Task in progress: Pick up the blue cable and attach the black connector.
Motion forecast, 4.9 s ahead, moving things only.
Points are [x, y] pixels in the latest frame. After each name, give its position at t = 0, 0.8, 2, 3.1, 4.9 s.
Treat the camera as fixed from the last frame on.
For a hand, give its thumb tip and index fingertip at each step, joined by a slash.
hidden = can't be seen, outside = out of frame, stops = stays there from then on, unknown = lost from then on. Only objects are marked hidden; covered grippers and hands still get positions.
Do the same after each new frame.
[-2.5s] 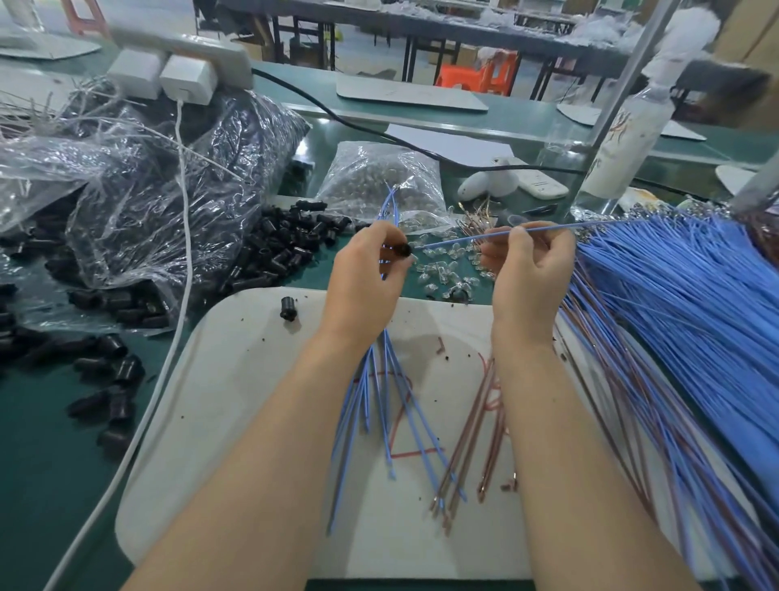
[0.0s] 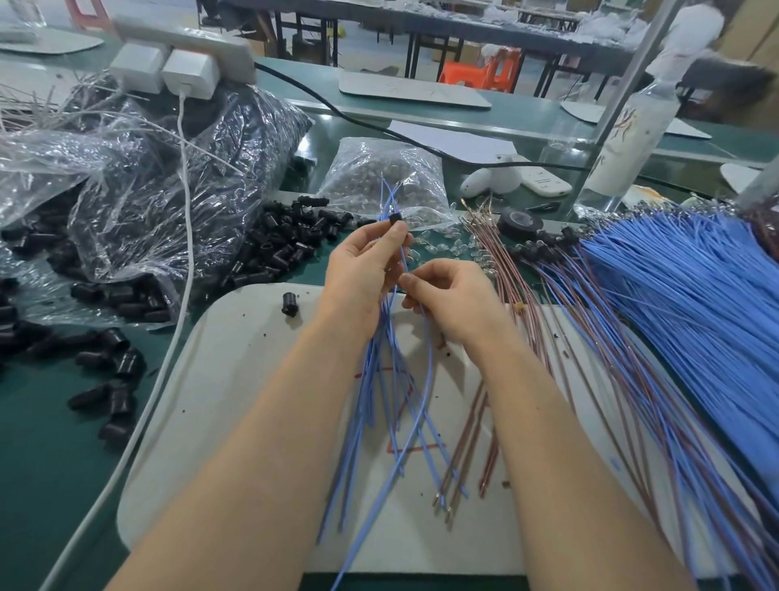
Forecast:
black connector: [396, 219] [380, 227] [449, 254] [426, 250] [365, 222]
blue cable: [421, 408] [398, 407] [459, 424] [395, 417] [364, 336]
brown cable: hidden hidden [423, 331] [540, 227] [330, 348]
left hand: [399, 226]/[402, 229] [385, 223]/[392, 232] [451, 264]/[460, 263] [429, 251]/[429, 251] [369, 222]/[379, 234]
right hand: [399, 276]/[399, 285] [484, 282]/[506, 284] [492, 228]/[481, 226] [555, 213]/[538, 215] unknown

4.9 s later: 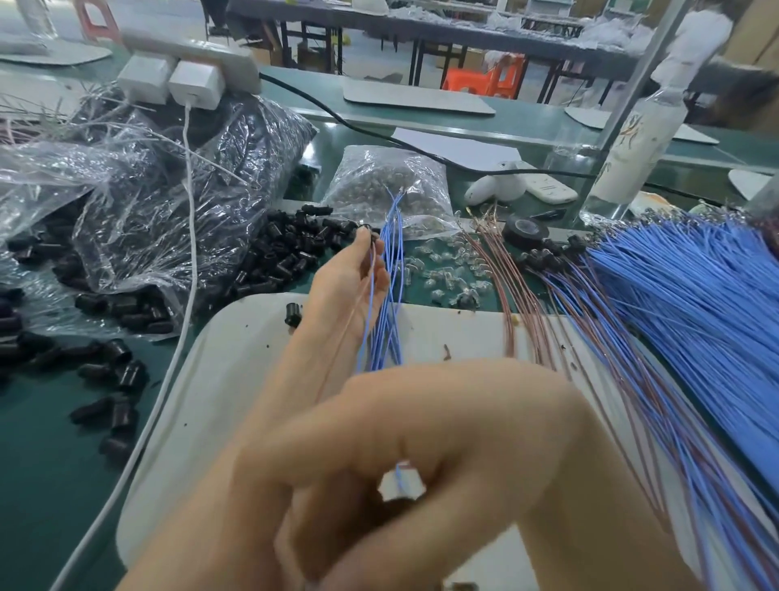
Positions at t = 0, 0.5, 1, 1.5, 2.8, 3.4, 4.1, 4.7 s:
black connector: [369, 232] [387, 233] [408, 235] [396, 232] [415, 248] [402, 234] [425, 258] [433, 260]
blue cable: [368, 347] [368, 383] [367, 428] [368, 422] [361, 430] [363, 427] [358, 439] [357, 445]
brown cable: [333, 359] [394, 420] [400, 421] [408, 422] [399, 424] [406, 427] [404, 437] [409, 438]

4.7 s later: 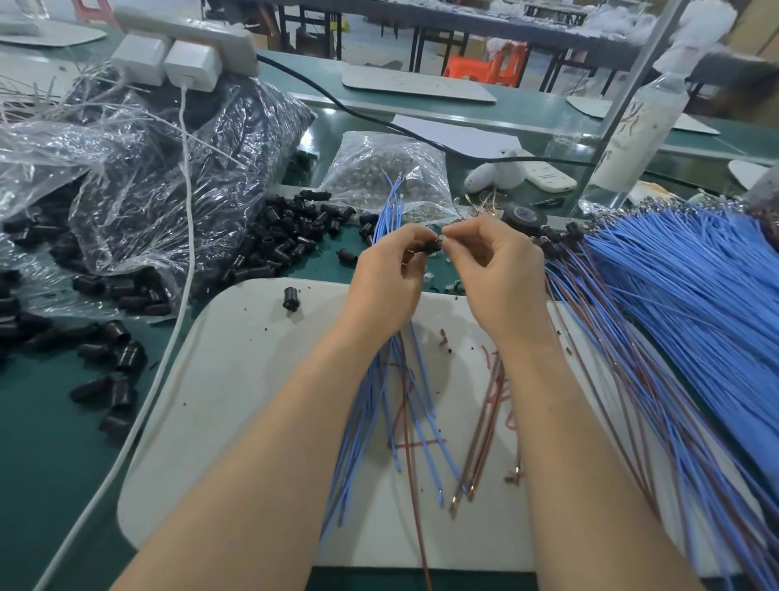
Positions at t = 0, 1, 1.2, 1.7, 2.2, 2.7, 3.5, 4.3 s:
brown cable: [405, 420] [386, 421] [381, 423] [357, 429] [353, 437] [352, 440] [350, 441] [350, 432]
small clear bulb: [442, 239] [470, 237] [455, 244] [438, 247] [430, 252] [429, 251] [425, 242] [445, 257]
left hand: [418, 252]/[438, 241] [418, 252]/[435, 236] [406, 249]/[425, 235] [406, 255]/[427, 238] [399, 254]/[407, 266] [400, 258]/[409, 264] [409, 246]/[412, 251] [428, 267]/[434, 256]
right hand: [449, 239]/[443, 231] [477, 238]/[464, 224] [462, 237]/[453, 246] [422, 253]/[429, 238] [412, 251]/[422, 246] [410, 250]/[425, 248] [435, 246]/[429, 243] [450, 254]/[443, 248]

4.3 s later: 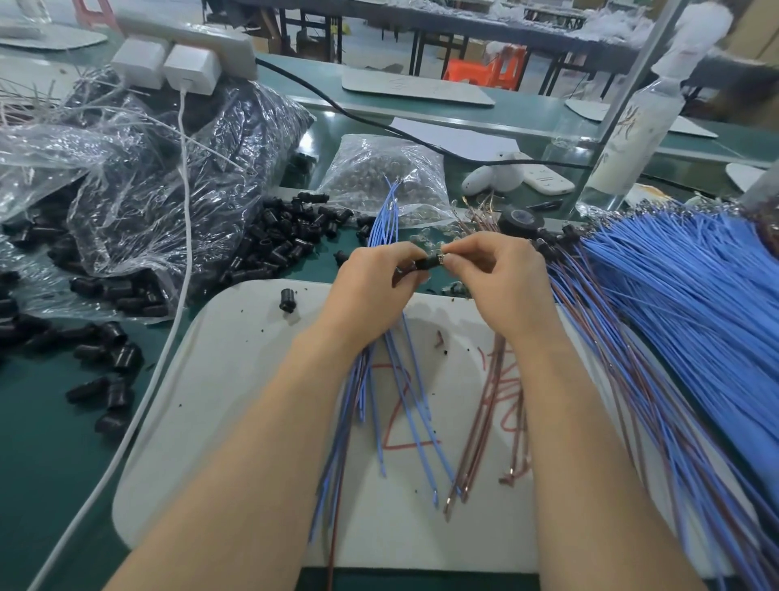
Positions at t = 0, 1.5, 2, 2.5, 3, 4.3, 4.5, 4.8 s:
black connector: [426, 262] [386, 224] [400, 240] [407, 245] [397, 239] [422, 256] [424, 260] [400, 232]
brown cable: [346, 433] [329, 478] [320, 519] [319, 522] [318, 503] [300, 324] stops
small clear bulb: [441, 258] hidden [415, 239] [425, 243] [417, 235] [435, 251] [439, 254] [472, 233]
left hand: [423, 269]/[430, 258] [383, 232]/[387, 217] [391, 254]/[409, 235] [397, 253]/[414, 240] [394, 252]/[406, 233] [416, 258]/[426, 244] [419, 261]/[430, 247] [392, 240]/[404, 227]
right hand: [445, 256]/[438, 249] [400, 270]/[408, 271] [422, 244]/[419, 234] [435, 231]/[435, 234] [426, 235]/[421, 226] [442, 245]/[436, 239] [443, 247]/[439, 240] [476, 233]/[473, 238]

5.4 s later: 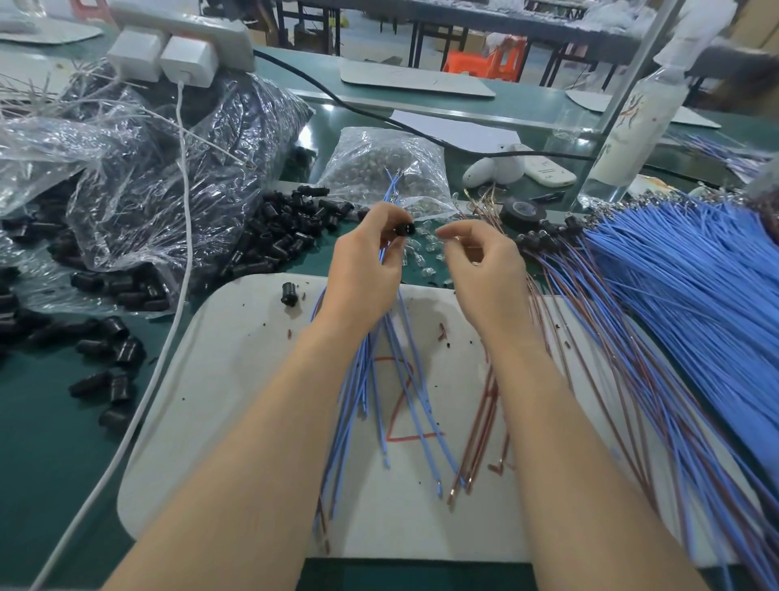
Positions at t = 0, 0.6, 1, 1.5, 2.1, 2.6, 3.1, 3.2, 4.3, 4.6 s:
black connector: [405, 229] [412, 239] [408, 249] [404, 246] [406, 245] [416, 252] [419, 256] [417, 253] [415, 253] [422, 252]
blue cable: [316, 306] [306, 310] [307, 314] [308, 310] [306, 311] [296, 315] stops
brown cable: [321, 509] [311, 313] [312, 314] [312, 312] [311, 315] [302, 316] stops
small clear bulb: [442, 239] [426, 245] [421, 253] [429, 234] [416, 244] [427, 245] [430, 253] [430, 249] [430, 249] [436, 247]
left hand: [396, 239]/[411, 225] [397, 249]/[405, 241] [393, 256]/[403, 254] [397, 249]/[401, 249] [396, 247]/[400, 247] [410, 261]/[417, 246] [413, 261]/[421, 254] [407, 258]/[416, 250] [411, 256]/[417, 252] [417, 257]/[424, 250]
right hand: [448, 242]/[435, 233] [410, 247]/[415, 235] [404, 257]/[411, 247] [429, 235]/[439, 219] [424, 246]/[417, 237] [440, 249]/[426, 241] [440, 255]/[428, 247] [441, 246]/[428, 240] [436, 244]/[434, 246] [443, 240]/[439, 237]

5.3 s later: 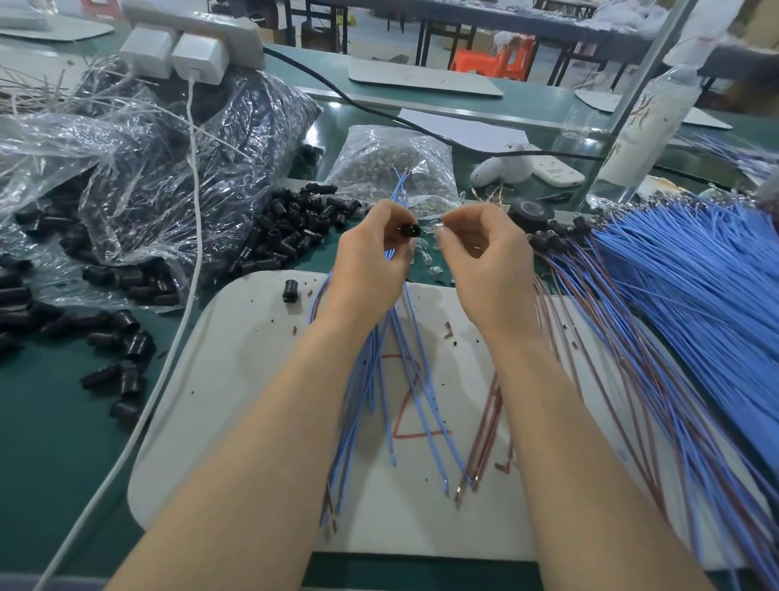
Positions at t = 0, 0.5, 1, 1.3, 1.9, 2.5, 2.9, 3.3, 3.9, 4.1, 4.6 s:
black connector: [410, 230] [413, 226] [401, 211] [407, 218] [410, 225] [411, 231] [416, 239] [414, 237] [421, 238] [422, 235] [411, 242]
blue cable: [314, 306] [301, 313] [288, 324] [290, 325] [296, 325] [313, 313] [319, 306] [318, 305] [311, 315] stops
brown cable: [319, 306] [307, 313] [296, 324] [297, 325] [302, 325] [319, 313] [323, 530] [322, 536] hidden hidden hidden
small clear bulb: [437, 227] [468, 223] hidden hidden hidden hidden hidden hidden hidden hidden hidden
small clear bulb: hidden hidden hidden hidden hidden [451, 226] [444, 241] [430, 236] [434, 239] [436, 239] hidden
left hand: [404, 245]/[413, 227] [411, 236]/[419, 223] [402, 218]/[401, 207] [407, 225]/[406, 217] [409, 230]/[410, 223] [408, 240]/[416, 227] [407, 253]/[417, 236] [406, 249]/[419, 235] [408, 240]/[412, 234] [412, 243]/[418, 237] [402, 245]/[408, 243]
right hand: [443, 227]/[442, 216] [474, 227]/[469, 218] [488, 255]/[474, 237] [487, 272]/[467, 253] [462, 254]/[455, 245] [459, 227]/[458, 210] [451, 238]/[453, 233] [440, 236]/[436, 226] [420, 239]/[422, 226] [421, 237]/[424, 226] [424, 240]/[417, 228]

